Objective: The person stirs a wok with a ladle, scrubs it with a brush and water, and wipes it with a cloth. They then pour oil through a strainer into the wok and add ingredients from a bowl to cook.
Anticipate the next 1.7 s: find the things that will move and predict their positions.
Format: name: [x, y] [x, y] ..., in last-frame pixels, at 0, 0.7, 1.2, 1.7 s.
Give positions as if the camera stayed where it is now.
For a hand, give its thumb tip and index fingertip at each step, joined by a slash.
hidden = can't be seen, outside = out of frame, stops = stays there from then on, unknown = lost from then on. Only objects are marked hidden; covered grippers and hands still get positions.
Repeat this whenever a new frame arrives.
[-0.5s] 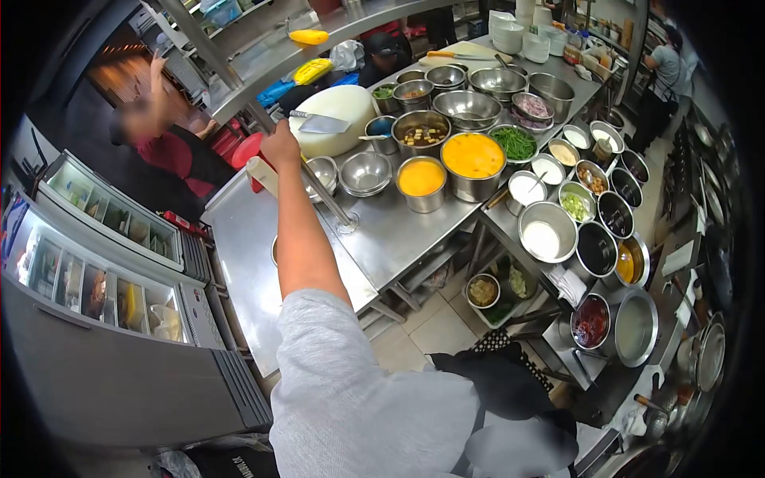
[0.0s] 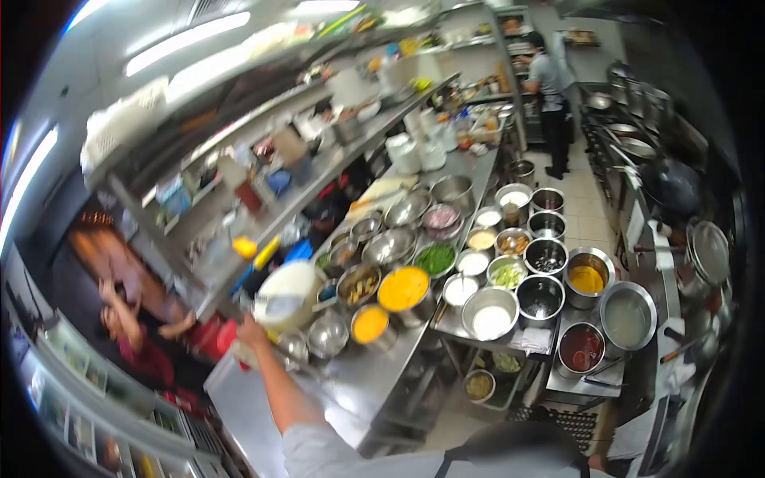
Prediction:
right hand: [580, 452]/[585, 452] [567, 447]/[570, 446] [572, 412]/[574, 409] [578, 424]/[579, 420]

